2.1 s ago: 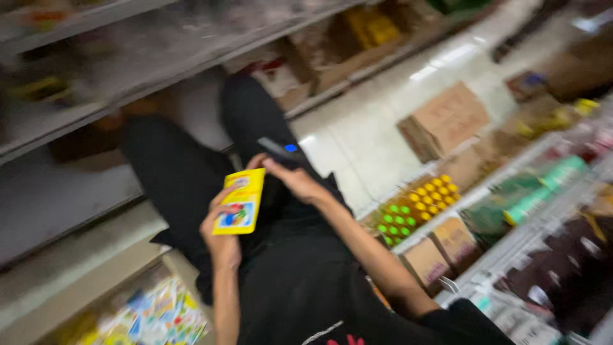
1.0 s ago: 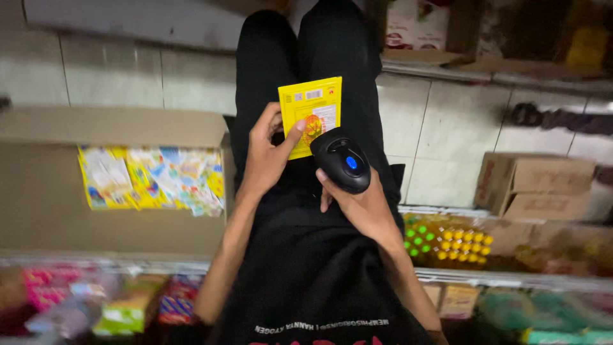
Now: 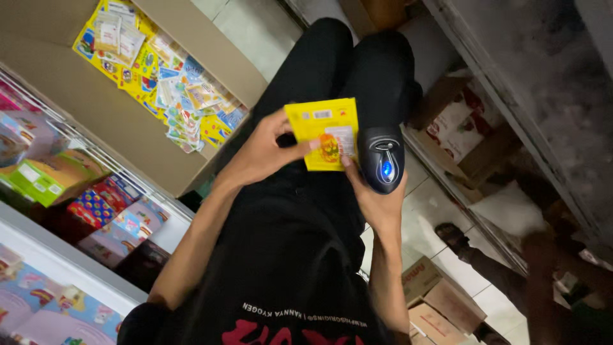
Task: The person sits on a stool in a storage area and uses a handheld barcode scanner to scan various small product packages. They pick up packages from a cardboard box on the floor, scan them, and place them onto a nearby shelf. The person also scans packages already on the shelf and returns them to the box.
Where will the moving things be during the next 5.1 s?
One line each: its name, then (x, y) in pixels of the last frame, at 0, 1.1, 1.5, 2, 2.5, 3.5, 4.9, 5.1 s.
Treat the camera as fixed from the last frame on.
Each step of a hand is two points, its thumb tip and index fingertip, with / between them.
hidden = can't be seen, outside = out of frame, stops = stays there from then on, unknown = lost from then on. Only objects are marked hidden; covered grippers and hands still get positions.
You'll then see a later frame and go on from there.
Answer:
black handheld barcode scanner: (381, 159) (405, 154) (415, 154) (424, 164) outside hidden (419, 213) (443, 230)
yellow agar powder packet: (324, 133) (310, 99) (353, 116) (380, 147) (595, 70) hidden (403, 75) (392, 145)
left hand: (319, 145)/(321, 122) (296, 89)/(290, 87) (330, 90)/(327, 87) (388, 127)/(404, 88) (525, 136)/outside unknown
right hand: (347, 161)/(357, 158) (378, 148)/(371, 143) (389, 146)/(385, 130) (394, 162)/(412, 152) (559, 138)/(594, 138) unknown

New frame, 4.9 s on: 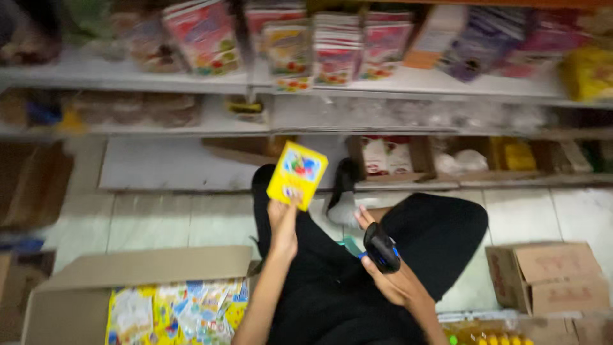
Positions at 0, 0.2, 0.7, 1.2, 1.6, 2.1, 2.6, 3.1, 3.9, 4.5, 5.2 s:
black handheld barcode scanner: (381, 248) (404, 246) (431, 251) (352, 96) (328, 89) (367, 166) (381, 205) (375, 226) (342, 216) (390, 188) (382, 189)
yellow agar powder packet: (297, 175) (333, 217) (332, 198) (259, 225) (280, 219) (284, 245) (312, 216) (272, 236) (270, 220) (320, 183) (310, 197)
pink Nutrijell box of sachets: (336, 50) (336, 50) (336, 50) (336, 50) (345, 21) (368, 99) (373, 144) (286, 149) (212, 183) (129, 171) outside
left hand: (298, 195)/(293, 184) (331, 232)/(330, 222) (325, 220)/(320, 197) (246, 209)/(246, 201) (264, 208)/(264, 196) (296, 200)/(300, 199) (350, 195)/(338, 127) (275, 167)/(268, 150) (211, 178)/(197, 166) (116, 178)/(144, 152) outside
right hand: (361, 257)/(360, 217) (379, 258)/(371, 221) (399, 269)/(380, 223) (343, 117)/(355, 80) (330, 106)/(331, 73) (365, 164)/(369, 141) (368, 198)/(370, 174) (343, 222)/(338, 188) (322, 236)/(302, 211) (379, 190)/(340, 177) unknown

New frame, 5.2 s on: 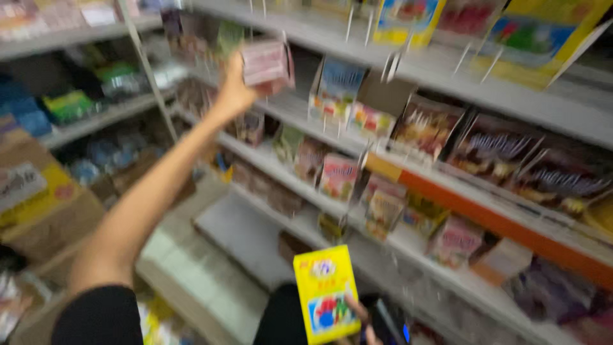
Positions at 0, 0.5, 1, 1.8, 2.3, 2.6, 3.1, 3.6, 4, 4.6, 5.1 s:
black handheld barcode scanner: (395, 323) (390, 319) outside outside outside (384, 326) (359, 244) (349, 229) (355, 166) (229, 79) (212, 67)
yellow agar powder packet: (336, 286) (326, 288) (317, 309) (262, 332) outside (276, 290) (337, 260) (305, 253) (300, 194) (165, 89) (160, 80)
pink Nutrijell box of sachets: (266, 65) (310, 68) (295, 69) (295, 69) (295, 69) (295, 69) (295, 69) (295, 69) hidden hidden hidden
left hand: (282, 90)/(264, 53) (304, 90)/(285, 38) (297, 334)/(276, 289) outside/(240, 337) outside/(246, 313) (280, 314)/(285, 285) (336, 243)/(339, 225) (275, 254)/(258, 249) (268, 199)/(242, 194) (111, 20)/outside (150, 3)/outside

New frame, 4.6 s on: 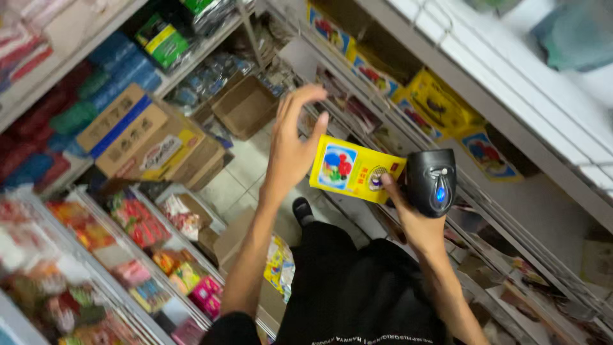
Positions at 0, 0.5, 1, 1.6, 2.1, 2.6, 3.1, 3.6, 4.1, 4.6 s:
black handheld barcode scanner: (430, 182) (411, 160) (437, 138) (399, 135) (353, 172) (335, 86) (338, 38) (328, 61) (326, 96) (368, 184)
yellow agar powder packet: (356, 171) (340, 142) (366, 104) (376, 93) (344, 110) (373, 22) (374, 7) hidden hidden hidden
left hand: (322, 118)/(317, 95) (328, 37)/(327, 6) outside unknown
right hand: (385, 179)/(397, 179) (366, 154)/(377, 157) (388, 119)/(411, 125) (374, 119)/(383, 131) (339, 141)/(346, 154) (354, 61)/(362, 66) (356, 40)/(364, 28) (356, 50)/(359, 49) (331, 100)/(348, 96) (355, 173)/(385, 171)

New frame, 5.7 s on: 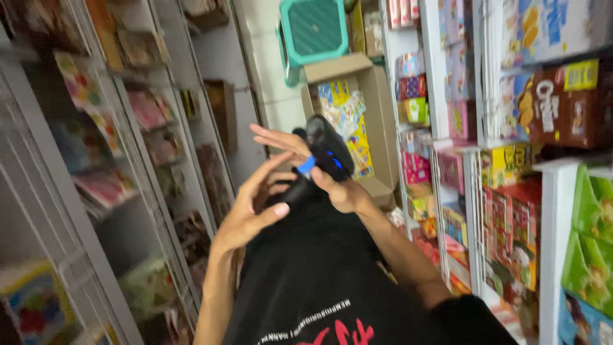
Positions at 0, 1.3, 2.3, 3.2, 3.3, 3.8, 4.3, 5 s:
black handheld barcode scanner: (326, 151) (312, 3) outside outside outside (286, 155) (308, 205) (291, 254)
left hand: (291, 209)/(290, 154) (269, 37)/(273, 20) outside (263, 1)/(217, 5) (256, 18)/(168, 29) (336, 234)/outside (306, 286)/(290, 298) (275, 306)/(263, 301)
right hand: (316, 176)/(266, 132) (293, 5)/(277, 6) outside outside outside (315, 143)/(307, 193) (325, 210)/(329, 217) (314, 270)/(307, 266)

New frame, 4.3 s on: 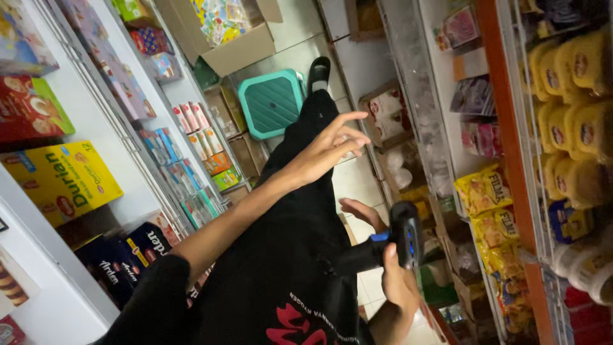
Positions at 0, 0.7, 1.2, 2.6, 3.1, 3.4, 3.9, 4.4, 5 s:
black handheld barcode scanner: (402, 238) (401, 183) (383, 135) (401, 138) (381, 118) (386, 108) (317, 68) (303, 68) (295, 53)
left hand: (358, 146)/(364, 121) (380, 111)/(388, 105) (255, 95)/(253, 90) (252, 90)/(252, 92) (231, 70)/(230, 68) (237, 67)/(231, 63) (231, 75)/(227, 65) (223, 69)/(226, 54) (201, 127)/(209, 113)
right hand: (394, 250)/(361, 221) (376, 180)/(364, 163) (345, 147)/(360, 129) (388, 153)/(383, 174) (364, 135)/(368, 127) (361, 116)/(365, 115) (300, 77)/(303, 83) (295, 71)/(295, 78) (289, 53)/(286, 60)

